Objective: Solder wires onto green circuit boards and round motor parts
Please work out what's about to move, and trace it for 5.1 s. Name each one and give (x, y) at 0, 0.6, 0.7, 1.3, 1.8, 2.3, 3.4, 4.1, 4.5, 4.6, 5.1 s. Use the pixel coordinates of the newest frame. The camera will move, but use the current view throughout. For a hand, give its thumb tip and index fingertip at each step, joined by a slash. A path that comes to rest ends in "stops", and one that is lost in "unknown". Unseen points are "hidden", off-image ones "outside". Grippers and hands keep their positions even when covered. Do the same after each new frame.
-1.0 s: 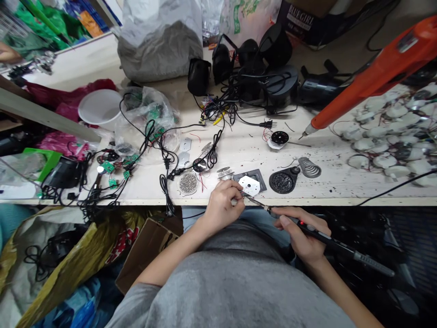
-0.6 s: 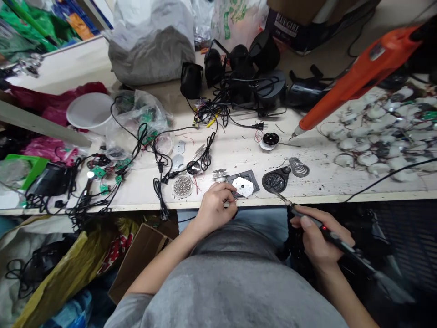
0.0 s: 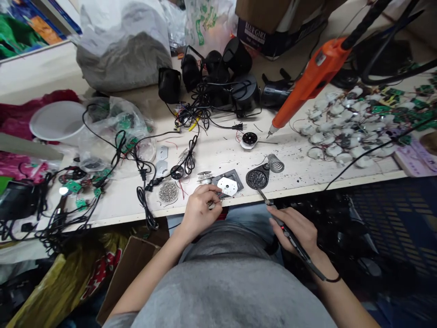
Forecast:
black soldering iron: (288, 234) (304, 206) (304, 205) (297, 231) (297, 204) (266, 229) (306, 198) (302, 196) (300, 210) (292, 215) (279, 224)
right hand: (274, 219)/(267, 210) (292, 196)/(285, 192) (290, 195)/(284, 191) (277, 213)/(270, 205) (280, 195)/(278, 188) (259, 212)/(248, 204) (293, 184)/(288, 189) (287, 183)/(280, 184) (274, 194)/(272, 189) (270, 199)/(266, 192) (269, 208)/(259, 196)

